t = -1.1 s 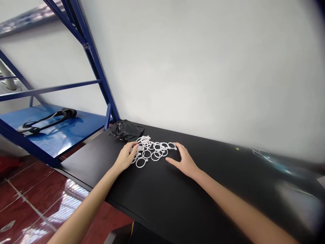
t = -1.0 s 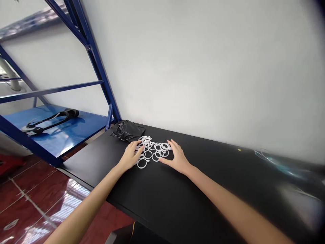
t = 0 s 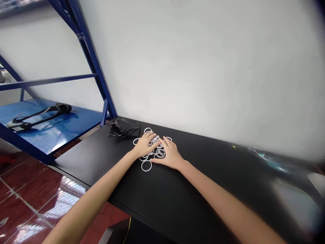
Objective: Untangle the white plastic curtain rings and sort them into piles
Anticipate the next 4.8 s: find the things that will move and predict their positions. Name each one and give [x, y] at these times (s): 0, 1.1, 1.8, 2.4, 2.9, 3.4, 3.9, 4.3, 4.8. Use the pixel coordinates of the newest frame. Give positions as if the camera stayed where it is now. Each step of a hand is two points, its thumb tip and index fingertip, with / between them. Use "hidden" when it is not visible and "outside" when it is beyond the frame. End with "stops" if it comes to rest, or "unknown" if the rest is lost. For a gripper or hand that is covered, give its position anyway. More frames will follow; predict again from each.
pile of white curtain rings: [154, 150] [183, 164] [193, 166] [196, 167] [196, 169] [194, 170] [193, 172] [193, 174] [194, 175]
bunch of white curtain rings: hidden hidden hidden hidden hidden [185, 157] [184, 159] [184, 162] [186, 163]
left hand: [159, 143]/[158, 136] [170, 178]/[179, 148] [188, 172]/[189, 154] [189, 166]/[189, 155] [189, 165]/[190, 160] [188, 159]/[189, 157] [185, 158]/[187, 160] [182, 162]/[186, 164] [188, 162]/[190, 159]
right hand: [151, 161]/[159, 138] [196, 170]/[193, 156] [200, 164]/[197, 158] [203, 163]/[201, 158] [204, 163]/[201, 158] [202, 164]/[199, 156] [198, 164]/[193, 160] [195, 164]/[192, 161] [198, 163]/[194, 158]

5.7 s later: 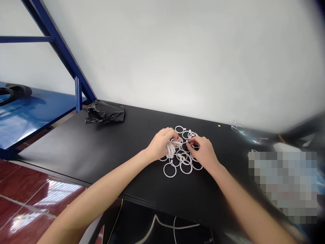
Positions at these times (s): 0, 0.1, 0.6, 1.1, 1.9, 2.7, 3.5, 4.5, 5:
bunch of white curtain rings: [172, 148] [172, 148] [175, 160] [167, 143] [170, 145] [173, 148] [174, 149] [181, 153] [180, 154]
left hand: [179, 140]/[174, 143] [180, 140]/[176, 142] [188, 152]/[189, 143] [176, 134]/[176, 135] [178, 139]/[179, 136] [180, 145]/[183, 141] [190, 147]/[200, 142] [183, 156]/[188, 150] [180, 157]/[185, 149]
right hand: [188, 144]/[188, 144] [188, 143]/[188, 143] [193, 141]/[194, 143] [183, 141]/[181, 139] [179, 145]/[180, 144] [190, 143]/[187, 148] [171, 161]/[178, 152] [178, 150]/[172, 161] [184, 147]/[172, 163]

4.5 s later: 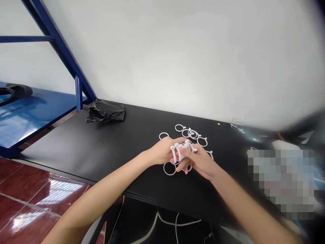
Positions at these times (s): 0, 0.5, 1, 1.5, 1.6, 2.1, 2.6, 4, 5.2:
bunch of white curtain rings: [182, 150] [180, 152] [177, 150] [177, 146] [177, 150] [177, 148] [175, 151] [183, 146] [187, 145]
left hand: [183, 154]/[188, 148] [181, 154]/[186, 147] [174, 148]/[177, 149] [170, 146]/[177, 146] [170, 147]/[182, 143] [175, 148]/[176, 150] [178, 151]/[177, 153] [172, 146]/[174, 148] [175, 147]/[173, 152]
right hand: [178, 148]/[173, 159] [184, 145]/[173, 160] [183, 145]/[184, 155] [186, 142]/[183, 154] [184, 144]/[183, 156] [184, 144]/[185, 154] [184, 146]/[190, 164] [179, 147]/[175, 157] [183, 145]/[178, 161]

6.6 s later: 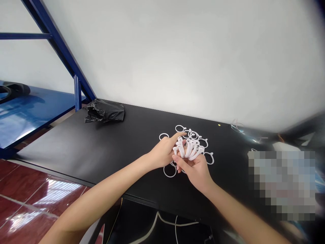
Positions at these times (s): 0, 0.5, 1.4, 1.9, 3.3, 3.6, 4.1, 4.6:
bunch of white curtain rings: [189, 148] [192, 148] [174, 142] [142, 127] stops
bunch of white curtain rings: hidden hidden hidden [166, 150] [169, 141] [167, 142] [169, 142] [164, 134]
left hand: [181, 148]/[187, 135] [181, 141]/[168, 153] [173, 140]/[175, 141] [140, 128]/[145, 121] [173, 148]/[177, 140] [163, 148]/[170, 143] [166, 147]/[167, 149] [164, 137]/[162, 139]
right hand: [173, 158]/[175, 162] [182, 153]/[181, 167] [178, 149]/[181, 144] [189, 138]/[187, 140] [182, 150]/[182, 148] [182, 149]/[182, 146] [183, 149]/[183, 147] [185, 144]/[185, 146]

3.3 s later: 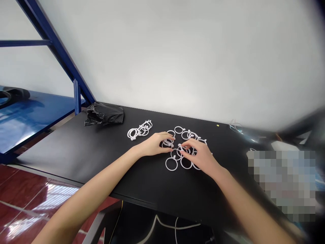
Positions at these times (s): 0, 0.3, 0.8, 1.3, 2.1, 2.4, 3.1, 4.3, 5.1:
bunch of white curtain rings: [168, 143] [166, 143] [168, 143] [163, 136] [167, 133] [164, 129] [168, 132] [167, 134] [169, 135]
left hand: [172, 150]/[176, 141] [162, 150]/[169, 145] [165, 148]/[166, 150] [163, 139]/[161, 140] [170, 137]/[165, 140] [165, 125]/[169, 128] [175, 134]/[175, 134] [171, 129]/[176, 132] [176, 133]/[178, 135]
right hand: [181, 151]/[181, 149] [181, 150]/[181, 147] [182, 150]/[182, 149] [184, 146]/[184, 147] [180, 136]/[179, 134] [177, 131]/[177, 134] [189, 133]/[189, 132] [188, 130]/[191, 126] [177, 133]/[179, 131]

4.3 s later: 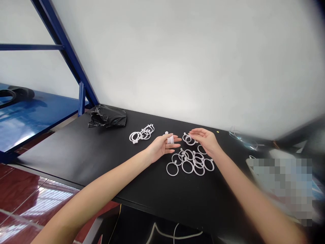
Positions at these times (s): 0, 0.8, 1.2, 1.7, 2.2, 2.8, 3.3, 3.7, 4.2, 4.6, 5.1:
bunch of white curtain rings: [170, 139] [171, 139] [169, 137] [168, 137] [170, 136] [171, 138] [171, 138] [171, 137] [176, 138] [186, 155] [188, 157]
left hand: [174, 134]/[178, 137] [178, 138]/[180, 140] [175, 133]/[177, 136] [171, 130]/[176, 135] [178, 139]/[176, 138] [173, 132]/[178, 137] [179, 140]/[178, 139] [179, 139]/[178, 139] [186, 146]/[187, 143] [193, 168]/[194, 168] [194, 169]/[194, 173]
right hand: [190, 136]/[193, 131] [179, 138]/[181, 136] [178, 143]/[179, 142] [181, 138]/[178, 139] [189, 136]/[189, 135] [184, 139]/[183, 139] [180, 140]/[177, 139] [178, 142]/[175, 139] [186, 145]/[179, 136] [185, 158]/[180, 140] [183, 154]/[181, 147]

